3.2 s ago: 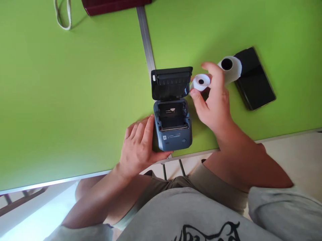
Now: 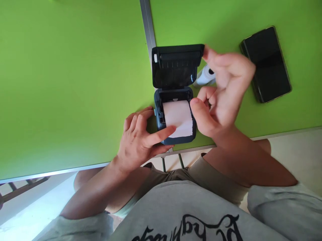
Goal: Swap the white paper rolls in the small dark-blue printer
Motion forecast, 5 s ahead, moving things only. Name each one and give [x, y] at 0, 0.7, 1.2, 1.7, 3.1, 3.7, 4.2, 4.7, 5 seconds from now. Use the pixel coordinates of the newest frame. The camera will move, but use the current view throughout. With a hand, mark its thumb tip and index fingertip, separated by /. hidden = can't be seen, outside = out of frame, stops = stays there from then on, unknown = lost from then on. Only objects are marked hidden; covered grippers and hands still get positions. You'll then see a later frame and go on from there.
white paper roll with wide core: [178, 114] [181, 128] [181, 128] [181, 128] [181, 128] [181, 128] [181, 128] [181, 128] [176, 113]
left hand: [170, 144]/[175, 126] [171, 142]/[171, 116] [172, 141]/[170, 117] [176, 145]/[154, 101] [175, 147]/[159, 103] [176, 147]/[158, 102] [176, 145]/[157, 103] [175, 145]/[157, 104] [175, 144]/[155, 105]

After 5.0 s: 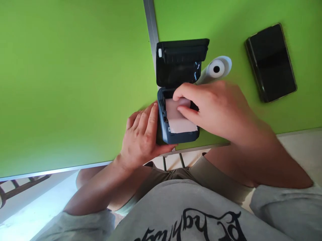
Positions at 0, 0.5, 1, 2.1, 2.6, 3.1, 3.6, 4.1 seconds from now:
white paper roll with wide core: [179, 112] [181, 110] hidden [251, 42] stops
white paper roll with narrow core: [215, 70] [215, 70] [215, 70] [215, 70] [217, 70] [184, 104] [179, 102] [180, 99]
right hand: [182, 103]/[178, 101] [185, 109]/[176, 89] unknown

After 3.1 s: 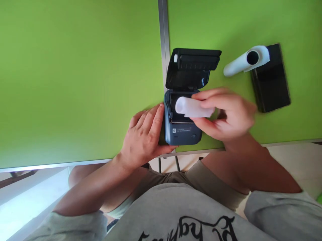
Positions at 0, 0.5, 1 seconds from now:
right hand: [194, 114]/[192, 109] [190, 110]/[193, 115] [186, 113]/[199, 112]

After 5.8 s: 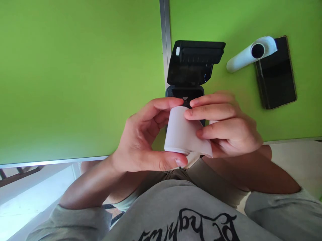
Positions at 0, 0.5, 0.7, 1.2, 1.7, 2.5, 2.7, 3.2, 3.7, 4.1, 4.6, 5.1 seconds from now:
white paper roll with narrow core: [182, 131] [175, 123] [174, 121] [171, 119] [171, 118] [168, 116] [168, 119] [176, 113] [179, 111] [180, 116] [179, 140] [179, 146]
left hand: [189, 170]/[190, 105] [180, 163]/[177, 93] [181, 164]/[175, 91] [178, 140]/[170, 88] [177, 157]/[173, 95] [114, 134]/[152, 89] [132, 121]/[162, 89] [178, 138]/[177, 97] [179, 129]/[176, 101] [185, 128]/[175, 116] [181, 178]/[188, 101] [170, 176]/[193, 107]

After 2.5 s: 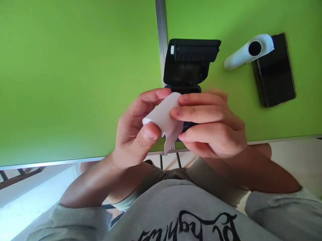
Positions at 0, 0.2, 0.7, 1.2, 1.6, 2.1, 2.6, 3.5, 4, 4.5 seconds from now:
white paper roll with narrow core: [163, 115] [163, 118] [171, 112] [175, 110] [176, 115] [174, 140] [174, 145] [170, 149] [170, 135] [226, 87]
left hand: [105, 134]/[148, 88] [124, 120]/[157, 88] [173, 138]/[171, 96] [175, 129]/[171, 100] [181, 128]/[171, 116] [177, 178]/[183, 100] [163, 176]/[188, 106] [167, 189]/[192, 123] unknown
right hand: [184, 133]/[178, 134] [180, 124]/[172, 130] [176, 120]/[176, 111] [175, 124]/[179, 106] [173, 122]/[170, 111] [182, 137]/[171, 128] [179, 138]/[171, 134] [172, 146]/[166, 144] [183, 138]/[185, 141] [195, 127]/[198, 104]

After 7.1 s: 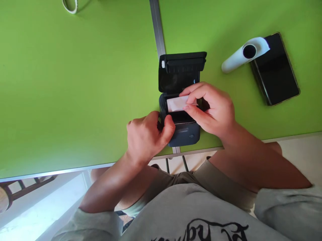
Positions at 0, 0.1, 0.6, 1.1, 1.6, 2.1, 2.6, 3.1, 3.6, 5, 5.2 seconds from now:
small dark-blue printer: [180, 113] [180, 114] [183, 113] [187, 113] [187, 113] [188, 115] [189, 115] [188, 117] [187, 114] [190, 110] [188, 108]
white paper roll with narrow core: [180, 104] [181, 104] [185, 105] [188, 109] [188, 119] [190, 129] stops
left hand: [170, 115]/[156, 133] [171, 115]/[160, 131] [175, 116]/[167, 126] [172, 112]/[167, 114] [185, 126]/[165, 101] [188, 128]/[165, 100] [179, 119]/[166, 100] [190, 148]/[167, 106] [189, 145]/[166, 106] [188, 145]/[163, 101] [188, 142]/[165, 102]
right hand: [183, 107]/[188, 109] [184, 107]/[189, 108] [188, 103]/[191, 104] [191, 114]/[197, 116] [207, 125]/[200, 123] unknown

